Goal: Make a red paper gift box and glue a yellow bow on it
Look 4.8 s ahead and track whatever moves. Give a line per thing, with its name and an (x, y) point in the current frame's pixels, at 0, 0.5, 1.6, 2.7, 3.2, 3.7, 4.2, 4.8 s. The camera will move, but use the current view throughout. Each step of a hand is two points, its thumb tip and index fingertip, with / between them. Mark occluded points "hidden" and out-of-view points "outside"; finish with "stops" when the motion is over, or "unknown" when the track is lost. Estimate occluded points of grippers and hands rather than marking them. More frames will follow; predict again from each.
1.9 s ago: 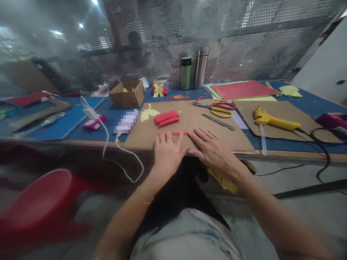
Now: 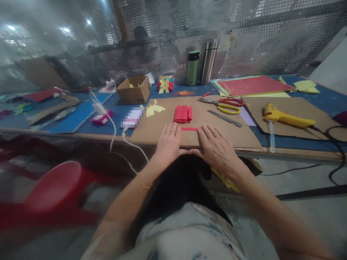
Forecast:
red paper strip: (190, 129) (196, 129) (202, 127) (190, 132) stops
yellow hot glue gun: (284, 118) (284, 118) (284, 118) (275, 114) (281, 113) (250, 125) (238, 127) (240, 126)
left hand: (190, 152)/(181, 127) (190, 154)/(184, 128) (194, 133)/(190, 140) (195, 127)/(197, 129) (196, 128)/(196, 129) (202, 128)/(200, 129) stops
right hand: (189, 148)/(196, 130) (198, 140)/(206, 138) (211, 121)/(215, 132) (284, 119)/(279, 112) (281, 118)/(282, 121) (252, 128)/(256, 140) (239, 130)/(244, 139) (240, 130)/(244, 139)

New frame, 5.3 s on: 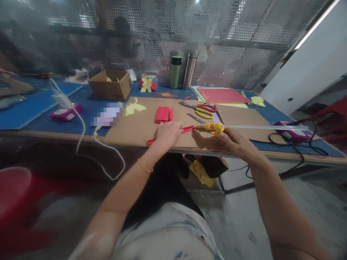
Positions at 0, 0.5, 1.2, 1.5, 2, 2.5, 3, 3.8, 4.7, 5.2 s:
yellow hot glue gun: (214, 129) (208, 131) (197, 132) (194, 133) (186, 134) (177, 136) (171, 137) (167, 139) (181, 136) (256, 118)
left hand: (182, 130)/(180, 131) (170, 132)/(170, 133) (155, 137)/(156, 141) (155, 138)/(156, 141) (149, 140)/(151, 143) (148, 140)/(152, 144) (147, 139)/(150, 145) (146, 140)/(149, 146) (146, 139)/(148, 145) (146, 134)/(145, 139)
right hand: (214, 132)/(215, 140) (209, 135)/(210, 142) (199, 136)/(203, 144) (196, 137)/(201, 146) (188, 138)/(192, 147) (179, 141)/(185, 150) (174, 142)/(179, 149) (170, 143)/(177, 150) (184, 142)/(189, 150) (257, 123)/(249, 131)

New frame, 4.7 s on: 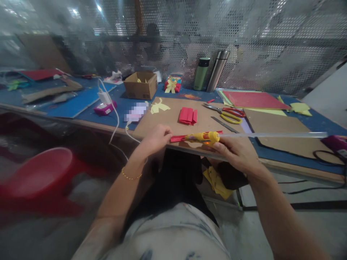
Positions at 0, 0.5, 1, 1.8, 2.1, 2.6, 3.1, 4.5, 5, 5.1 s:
red paper strip: (192, 136) (205, 132) (206, 131) (196, 133) (197, 133) (196, 134) (196, 133) (198, 135) (211, 133) (213, 132)
yellow hot glue gun: (208, 137) (301, 127) (295, 129) (288, 132) stops
left hand: (169, 136)/(171, 142) (169, 131)/(168, 136) (172, 131)/(173, 135) (173, 132)/(178, 135) (177, 131)/(181, 132) (172, 135)/(178, 131) (172, 135)/(180, 132) (186, 139)/(188, 139) (191, 135)/(201, 132) (192, 135)/(201, 132)
right hand: (210, 143)/(213, 152) (302, 133)/(288, 142) unknown

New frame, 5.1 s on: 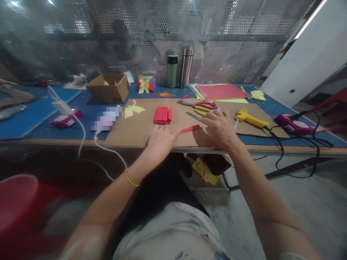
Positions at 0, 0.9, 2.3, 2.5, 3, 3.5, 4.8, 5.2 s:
red paper strip: (183, 131) (170, 137) (178, 97) (174, 111) (197, 133) stops
folded red paper box: (163, 115) (163, 115) (161, 117) (152, 121) (158, 123) (164, 124) (159, 120) (161, 122)
left hand: (170, 135)/(179, 130) (163, 134)/(163, 131) (154, 123)/(165, 111) (144, 130)/(157, 115) (148, 128)/(161, 119) (159, 127)/(162, 128) (161, 131)/(163, 132) (161, 132)/(163, 134)
right hand: (201, 125)/(194, 125) (180, 130)/(180, 134) (183, 103)/(178, 105) (172, 114)/(170, 118) (167, 128)/(166, 129) (171, 136)/(168, 137) (242, 101)/(234, 108) (243, 123)/(247, 124)

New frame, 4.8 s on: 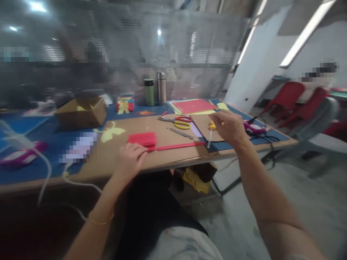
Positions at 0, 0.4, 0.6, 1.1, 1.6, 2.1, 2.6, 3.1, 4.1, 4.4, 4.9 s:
yellow hot glue gun: (214, 125) (218, 127) (215, 127) (211, 117) (168, 143) (166, 144) (167, 142) (169, 141) (167, 141) (170, 141) (216, 118)
right hand: (212, 116)/(207, 121) (218, 132)/(222, 132) (217, 131)/(219, 133) (212, 117)/(214, 127) (173, 143)/(186, 152) (171, 144)/(183, 151) (171, 144)/(183, 151) (172, 143)/(183, 150) (169, 143)/(182, 150) (172, 143)/(184, 150) (217, 122)/(221, 130)

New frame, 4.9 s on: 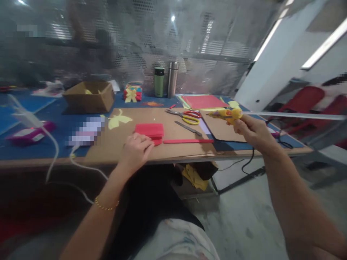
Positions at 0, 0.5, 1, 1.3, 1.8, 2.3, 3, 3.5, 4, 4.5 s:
yellow hot glue gun: (231, 116) (229, 125) (231, 129) stops
left hand: (152, 144)/(153, 147) (152, 144)/(153, 147) (153, 145)/(154, 148) (154, 146)/(154, 148) (156, 146)/(154, 149) (155, 145)/(156, 143) (158, 145)/(161, 144) (157, 145)/(160, 145) (160, 145)/(161, 142) (158, 145)/(158, 140)
right hand: (231, 120)/(233, 130) (230, 129)/(232, 126) (177, 143)/(176, 146) (178, 140)/(176, 144) (171, 141)/(167, 145) (171, 143)/(167, 144) stops

